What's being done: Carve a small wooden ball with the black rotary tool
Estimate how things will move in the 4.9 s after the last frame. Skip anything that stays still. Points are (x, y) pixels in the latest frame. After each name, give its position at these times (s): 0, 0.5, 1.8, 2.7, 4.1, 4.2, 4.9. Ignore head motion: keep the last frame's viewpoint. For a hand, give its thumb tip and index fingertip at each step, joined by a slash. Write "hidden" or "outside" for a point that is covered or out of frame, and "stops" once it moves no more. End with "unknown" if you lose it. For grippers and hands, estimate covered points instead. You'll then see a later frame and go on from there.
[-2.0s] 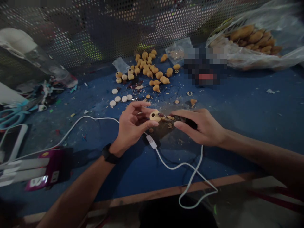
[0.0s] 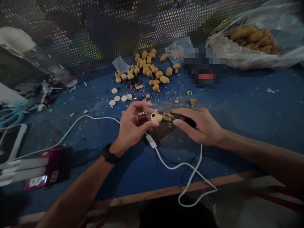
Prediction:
small wooden ball with a hole: (156, 117) (156, 116) (154, 114) (156, 117) (158, 120) (157, 119) (161, 124)
black rotary tool with white cord: (183, 119) (183, 119) (187, 114) stops
left hand: (160, 124)/(149, 107) (160, 124)/(149, 107) (153, 116)/(155, 112) (160, 123)/(156, 112) (162, 127)/(150, 111) (161, 126)/(150, 110) (157, 128)/(156, 116)
right hand: (174, 121)/(168, 118) (174, 122)/(169, 119) (178, 116)/(172, 112) (176, 116)/(171, 112) (176, 121)/(170, 119) (176, 120)/(172, 118) (176, 121)/(175, 111)

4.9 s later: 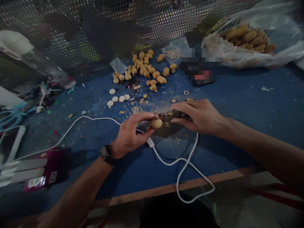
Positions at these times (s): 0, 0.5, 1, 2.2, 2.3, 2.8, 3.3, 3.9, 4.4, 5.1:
black rotary tool with white cord: (181, 115) (180, 120) (182, 120) (182, 128) (182, 123) (182, 125) (183, 125) (182, 122) (182, 126) (182, 122)
left hand: (153, 127)/(152, 115) (156, 130)/(154, 114) (157, 131)/(153, 114) (156, 130)/(157, 115) (156, 130)/(158, 116) (156, 129)/(158, 114) (157, 130)/(159, 114) (157, 130)/(159, 114) (156, 128)/(153, 111) (158, 129)/(157, 112)
right hand: (172, 120)/(171, 110) (172, 124)/(171, 116) (173, 125)/(172, 118) (173, 130)/(172, 123) (173, 127)/(172, 121) (174, 129)/(172, 122) (174, 129)/(172, 122) (174, 125)/(173, 119) (173, 128)/(173, 122) (174, 126)/(173, 119)

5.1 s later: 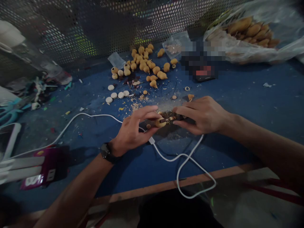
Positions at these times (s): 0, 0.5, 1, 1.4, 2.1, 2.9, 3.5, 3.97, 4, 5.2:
left hand: (158, 126)/(159, 106) (158, 125)/(159, 106) (159, 126)/(158, 108) (163, 128)/(155, 105) (164, 129)/(157, 105) (164, 129)/(156, 105) (161, 128)/(157, 107) stops

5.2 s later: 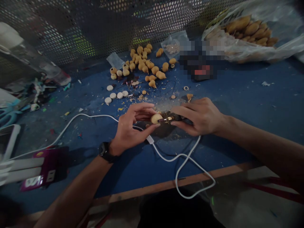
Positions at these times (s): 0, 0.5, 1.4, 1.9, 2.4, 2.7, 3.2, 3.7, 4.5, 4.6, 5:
small wooden ball with a hole: (156, 119) (156, 119) (157, 119) (154, 114) (150, 110) (150, 110) (148, 111) (150, 114) (147, 116) stops
black rotary tool with white cord: (181, 118) (181, 117) (181, 118) (181, 122) (169, 153) (168, 154) (167, 152) (185, 116) (178, 119) (177, 122) (179, 129)
left hand: (160, 127)/(152, 106) (161, 128)/(153, 106) (160, 128)/(153, 106) (157, 121)/(147, 101) (156, 116)/(145, 98) (155, 117)/(148, 100) (152, 115)/(149, 105) (155, 119)/(151, 110) (154, 122)/(154, 113) (156, 125)/(159, 125) (166, 137)/(170, 136)
right hand: (172, 122)/(170, 113) (173, 121)/(171, 112) (172, 122)/(169, 113) (169, 129)/(169, 119) (162, 165)/(158, 150) (161, 165)/(157, 149) (160, 165)/(151, 147) (173, 129)/(171, 116) (168, 125)/(170, 115) (168, 130)/(170, 119) (172, 135)/(169, 127)

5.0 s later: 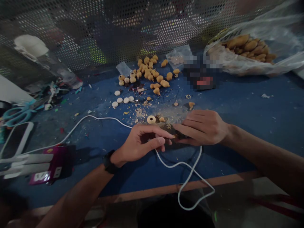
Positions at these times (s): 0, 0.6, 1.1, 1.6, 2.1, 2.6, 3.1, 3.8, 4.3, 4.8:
left hand: (169, 139)/(173, 140) (169, 138)/(172, 139) (166, 135)/(174, 133) (167, 133)/(174, 137) (166, 132)/(171, 136) (164, 131)/(170, 136) (165, 131)/(169, 137) (156, 143)/(153, 141) (154, 142)/(147, 138) (154, 142)/(145, 137)
right hand: (175, 139)/(172, 132) (173, 139)/(172, 131) (173, 136)/(174, 127) (173, 135)/(174, 127) (172, 134)/(173, 126) (172, 135)/(173, 126) (172, 135)/(173, 127) (173, 136)/(174, 127) (172, 135)/(174, 126) (172, 133)/(174, 124)

